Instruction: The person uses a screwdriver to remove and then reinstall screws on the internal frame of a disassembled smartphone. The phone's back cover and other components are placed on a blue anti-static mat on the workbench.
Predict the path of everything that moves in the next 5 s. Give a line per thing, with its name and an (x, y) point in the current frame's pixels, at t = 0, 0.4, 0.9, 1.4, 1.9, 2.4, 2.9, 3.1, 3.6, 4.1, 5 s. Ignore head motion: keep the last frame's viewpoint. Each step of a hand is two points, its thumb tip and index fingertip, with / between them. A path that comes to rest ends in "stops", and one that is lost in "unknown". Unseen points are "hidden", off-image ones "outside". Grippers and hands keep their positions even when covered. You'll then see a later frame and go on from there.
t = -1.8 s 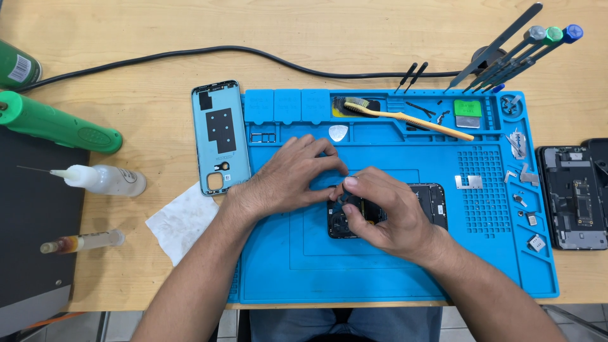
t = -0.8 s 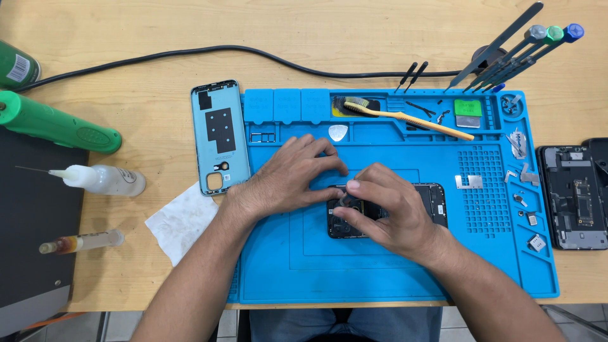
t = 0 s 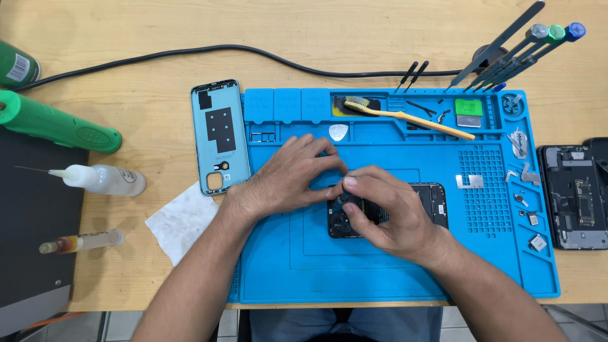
black precision screwdriver: (347, 192) (346, 191) (344, 191) (343, 188) (340, 192) (340, 199) (344, 193) (347, 187) (345, 188) (347, 186) (352, 165)
left hand: (343, 193)/(345, 170) (341, 194)/(344, 170) (340, 192)/(342, 169) (340, 192)/(342, 170) (340, 193)/(343, 172) (340, 193)/(344, 171) (341, 193)/(344, 170) (342, 194)/(345, 169) (341, 191)/(345, 169) (341, 191)/(344, 170) (322, 149)/(334, 153)
right hand: (345, 206)/(342, 182) (342, 206)/(341, 179) (334, 213)/(337, 178) (342, 206)/(335, 174) (342, 205)/(332, 179) (334, 210)/(330, 189) (340, 209)/(344, 186) (342, 204)/(347, 173) (348, 210)/(349, 175) (347, 206)/(351, 165) (344, 181)/(384, 133)

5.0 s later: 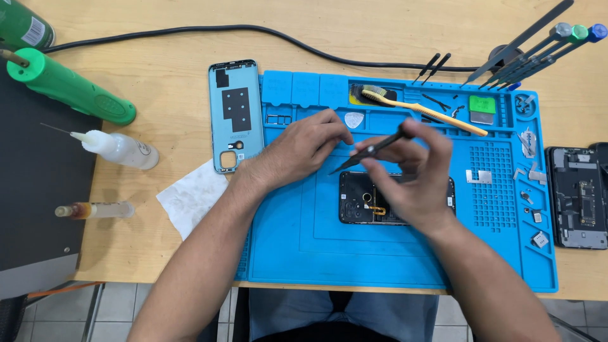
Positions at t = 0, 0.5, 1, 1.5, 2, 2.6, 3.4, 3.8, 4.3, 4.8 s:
black precision screwdriver: (374, 148) (384, 131) (381, 135) (382, 135) (387, 133) (398, 128) (395, 128) (389, 142) (382, 145) (377, 156)
left hand: (341, 134)/(352, 139) (344, 142)/(352, 144) (357, 171)/(357, 154) (356, 186)/(359, 153) (356, 187)/(360, 157) (358, 185)/(362, 159) (356, 184)/(363, 161) (354, 177)/(361, 161) stops
right hand: (363, 165)/(411, 117) (380, 147)/(406, 91) (377, 148)/(402, 92) (376, 149)/(401, 93) (384, 144)/(411, 91) (390, 140)/(429, 83) (388, 142)/(422, 87) (381, 158)/(415, 101) (375, 161)/(403, 106) (373, 169)/(399, 122)

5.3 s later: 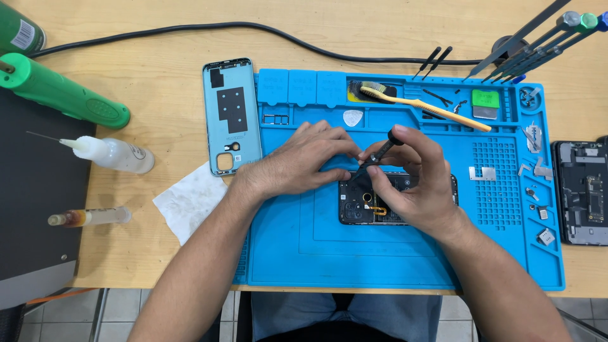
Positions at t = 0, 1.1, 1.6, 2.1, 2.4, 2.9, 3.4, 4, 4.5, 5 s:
black precision screwdriver: (375, 157) (371, 176) (374, 163) (370, 168) (370, 165) (371, 163) stops
left hand: (352, 176)/(360, 159) (330, 124)/(340, 120) (277, 197)/(276, 191) (327, 156)/(322, 166) (351, 118)/(345, 132) (362, 130)/(356, 130) (356, 127)/(359, 125) (357, 135)/(357, 130) (356, 134)/(358, 131) (356, 129)/(359, 130)
right hand: (372, 171)/(400, 122) (353, 193)/(376, 163) (359, 178)/(380, 143) (357, 186)/(377, 147) (365, 184)/(375, 147) (359, 184)/(375, 148) (368, 175)/(375, 140) (359, 179)/(378, 138) (364, 176)/(379, 134) (360, 177)/(370, 140)

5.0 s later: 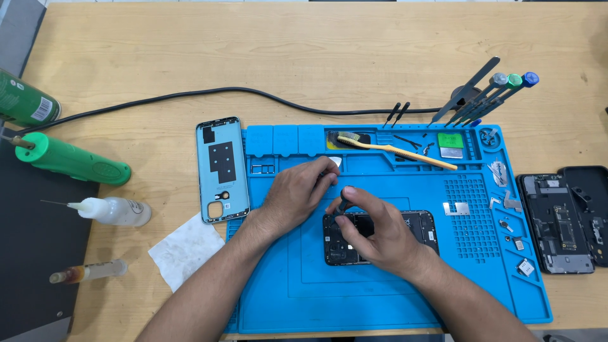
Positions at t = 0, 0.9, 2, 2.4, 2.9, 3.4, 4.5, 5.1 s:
black precision screwdriver: (342, 204) (342, 204) (338, 206) (332, 190) (341, 196) (338, 204) stops
left hand: (332, 175)/(335, 176) (304, 179)/(313, 178) (337, 171)/(340, 167) (335, 176)/(338, 177) (340, 179)/(341, 176) (345, 183)/(341, 179) stops
right hand: (338, 219)/(341, 187) (336, 216)/(341, 181) (340, 216)/(330, 185) (321, 211)/(323, 172) (342, 214)/(343, 182) (335, 221)/(338, 194) (330, 214)/(333, 188) (331, 214)/(332, 188)

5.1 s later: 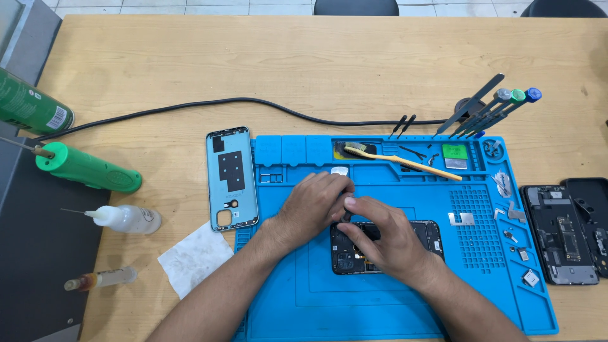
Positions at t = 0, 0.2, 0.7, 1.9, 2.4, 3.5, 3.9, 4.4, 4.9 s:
black precision screwdriver: (347, 214) (347, 215) (346, 214) (403, 179) (401, 178) (417, 179) (424, 268) (409, 272) (402, 272)
left hand: (351, 195)/(349, 192) (350, 193)/(350, 191) (350, 193)/(350, 191) (353, 193)/(355, 189) (353, 194)/(358, 190) (350, 186)/(351, 167) (363, 232)/(367, 187) (365, 255)/(373, 189) (365, 263)/(376, 192)
right hand: (339, 225)/(342, 200) (339, 225)/(341, 201) (334, 224)/(341, 200) (391, 188)/(447, 157) (391, 185)/(447, 151) (403, 185)/(460, 168) (409, 270)/(455, 269) (395, 278)/(436, 277) (389, 278)/(428, 277)

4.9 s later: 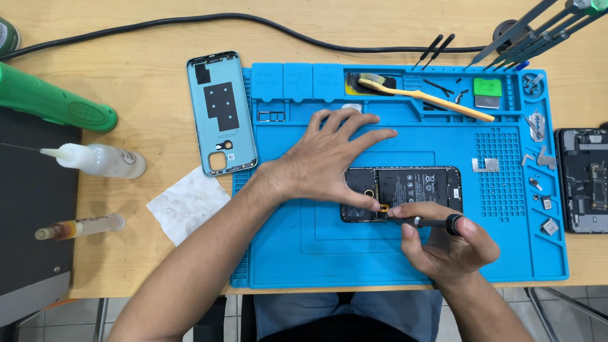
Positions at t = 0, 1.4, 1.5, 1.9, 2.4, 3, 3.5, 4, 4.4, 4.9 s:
black precision screwdriver: (425, 222) (427, 216) (423, 208) (386, 165) (389, 156) (396, 158) (395, 152) (393, 152) (391, 150) (387, 151)
opened black smartphone with orange flex cable: (401, 195) (404, 193) (402, 185) (391, 161) (395, 159) stops
left hand: (377, 212)/(395, 134) (380, 223)/(390, 166) (376, 211)/(390, 158) (368, 187)/(389, 127) (359, 172)/(386, 136) (366, 174)/(385, 135) stops
right hand: (406, 228)/(460, 228) (409, 221)/(456, 212) (406, 215)/(451, 203) (369, 168)/(386, 147) (379, 176)/(400, 142) (390, 172)/(409, 143) (375, 173)/(411, 137) (385, 170)/(410, 132) (384, 170)/(409, 132) (380, 173)/(406, 135)

